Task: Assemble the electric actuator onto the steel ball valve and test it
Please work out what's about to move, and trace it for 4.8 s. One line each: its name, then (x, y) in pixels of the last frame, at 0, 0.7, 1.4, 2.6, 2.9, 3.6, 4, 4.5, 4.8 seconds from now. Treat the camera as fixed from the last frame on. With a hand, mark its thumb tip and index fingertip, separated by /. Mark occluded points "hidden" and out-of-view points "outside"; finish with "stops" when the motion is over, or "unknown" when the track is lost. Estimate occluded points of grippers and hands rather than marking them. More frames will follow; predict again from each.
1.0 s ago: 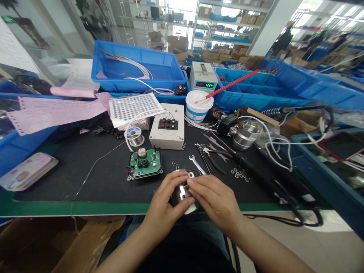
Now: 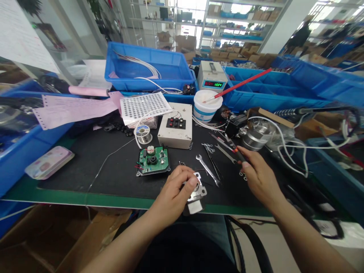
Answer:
black and orange cutting pliers: (239, 154) (246, 175) (219, 185) (233, 171) (220, 177) (234, 175) (235, 173) (226, 183) (211, 192)
left hand: (197, 182)/(199, 187) (196, 195)/(188, 172) (199, 200)/(188, 172) (198, 199)/(192, 176) (194, 197)/(198, 180) (193, 197)/(185, 174) (194, 201)/(181, 173) (196, 201)/(183, 173) (196, 201)/(185, 173)
right hand: (241, 162)/(235, 149) (234, 197)/(222, 173) (229, 203)/(212, 184) (238, 197)/(222, 174) (229, 195)/(216, 175) (240, 199)/(230, 173) (240, 199)/(225, 173) (235, 201)/(219, 180) (234, 207)/(216, 186)

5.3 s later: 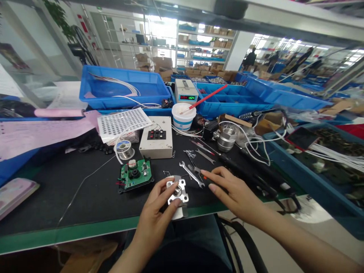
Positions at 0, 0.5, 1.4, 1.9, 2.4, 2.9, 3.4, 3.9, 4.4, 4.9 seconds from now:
steel ball valve: (177, 196) (173, 196) (176, 190) (176, 192) (175, 194) (183, 196) (191, 191) (189, 191) (182, 198) (177, 195)
black and orange cutting pliers: (204, 175) (202, 185) (206, 179) (198, 177) (198, 189) (198, 200) (205, 158) (221, 162) (216, 174) (201, 169)
left hand: (177, 198)/(179, 183) (170, 200)/(168, 180) (184, 198)/(176, 176) (181, 198)/(176, 178) (185, 198)/(176, 177) (184, 195)/(182, 172) (198, 187)/(182, 174) (193, 188)/(181, 173) (182, 199)/(183, 186) (182, 199)/(177, 183)
right hand: (211, 186)/(200, 172) (207, 194)/(197, 182) (211, 188)/(201, 174) (206, 183)/(194, 172) unknown

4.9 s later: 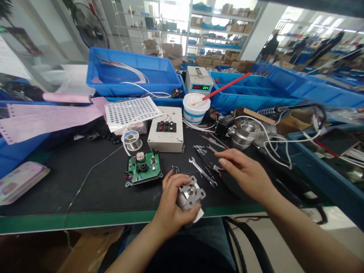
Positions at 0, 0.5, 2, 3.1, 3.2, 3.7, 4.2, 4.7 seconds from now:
steel ball valve: (191, 197) (189, 196) (192, 190) (193, 196) (194, 195) (194, 193) (194, 192) (190, 191)
black and orange cutting pliers: (221, 171) (221, 171) (237, 166) (217, 185) (219, 178) (220, 167) (226, 155) (225, 173)
left hand: (195, 202)/(190, 184) (199, 198)/(189, 179) (195, 196)/(187, 172) (198, 197)/(189, 174) (198, 197)/(189, 174) (198, 197)/(188, 174) (197, 196)/(189, 173) (196, 202)/(185, 174)
right hand: (219, 161)/(214, 157) (197, 187)/(189, 184) (242, 179)/(235, 164) (226, 201)/(210, 183) (234, 197)/(217, 176) (238, 195)/(219, 169) (241, 191)/(220, 164) (231, 181)/(223, 166)

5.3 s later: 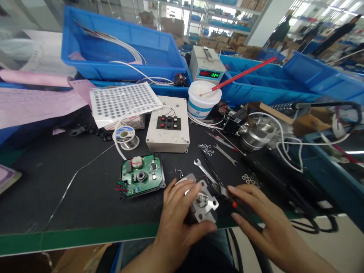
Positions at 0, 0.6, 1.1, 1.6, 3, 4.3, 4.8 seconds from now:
steel ball valve: (200, 203) (214, 195) (220, 203) (211, 213) (211, 221) (220, 237) (223, 237)
black and orange cutting pliers: (234, 200) (245, 183) (240, 196) (262, 198) (242, 231) (300, 235) (261, 245)
left hand: (213, 226)/(200, 189) (226, 212)/(208, 175) (241, 220)/(208, 185) (226, 229)/(201, 195) (220, 233)/(204, 205) (231, 253)/(217, 220) (232, 254)/(223, 223)
right hand: (237, 213)/(230, 190) (254, 201)/(240, 178) (255, 214)/(233, 188) (275, 218)/(246, 182) (257, 251)/(241, 207) (299, 265)/(276, 220) (268, 263)/(252, 234)

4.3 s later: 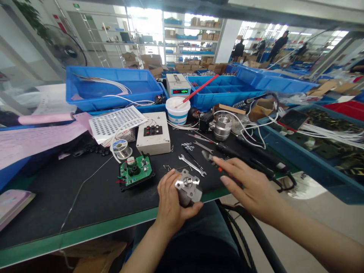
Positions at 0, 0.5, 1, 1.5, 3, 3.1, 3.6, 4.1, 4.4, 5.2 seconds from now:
steel ball valve: (188, 189) (193, 189) (192, 190) (192, 187) (198, 175) (196, 178) (188, 180) (190, 180) stops
black and orange cutting pliers: (220, 165) (214, 189) (216, 194) (215, 193) (207, 156) (214, 143) (202, 172) (221, 142) (202, 158) (201, 173)
left hand: (199, 199)/(182, 176) (203, 203)/(189, 179) (203, 204)/(189, 181) (201, 205)/(189, 180) (203, 178)/(189, 166) (201, 181)/(188, 168) (195, 189)/(182, 171) stops
right hand: (222, 181)/(210, 163) (219, 196)/(207, 181) (222, 203)/(210, 185) (220, 200)/(209, 183) (214, 161)/(202, 151) (216, 156)/(204, 143) (213, 171)/(199, 159) (214, 164)/(202, 153) (211, 165)/(199, 156) (212, 168)/(200, 157)

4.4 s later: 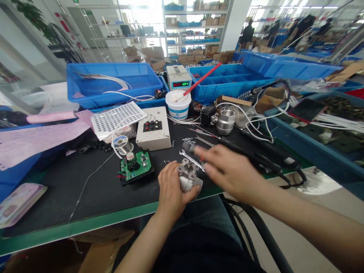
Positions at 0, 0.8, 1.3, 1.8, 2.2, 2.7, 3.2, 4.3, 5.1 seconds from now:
steel ball valve: (188, 176) (188, 178) (185, 181) (180, 187) (178, 185) (150, 189) (150, 195) stops
black and orange cutting pliers: (200, 155) (199, 171) (203, 150) stops
electric actuator with green circuit board: (136, 167) (136, 167) (136, 167) (136, 167) (137, 166) (127, 163) (136, 169) (144, 170) (142, 170)
left hand: (194, 185)/(182, 168) (194, 186)/(183, 168) (191, 193)/(182, 167) (152, 202)/(144, 184) (128, 183)/(118, 151) (108, 181)/(105, 146) (127, 195)/(111, 147) (128, 195)/(110, 149) (125, 196)/(108, 150)
right hand: (209, 163)/(196, 154) (210, 166)/(198, 154) (206, 156)/(204, 148) (175, 189)/(170, 167) (169, 192)/(173, 166) (138, 189)/(143, 157) (134, 192)/(139, 157) (155, 105)/(153, 107) (139, 97)/(139, 104)

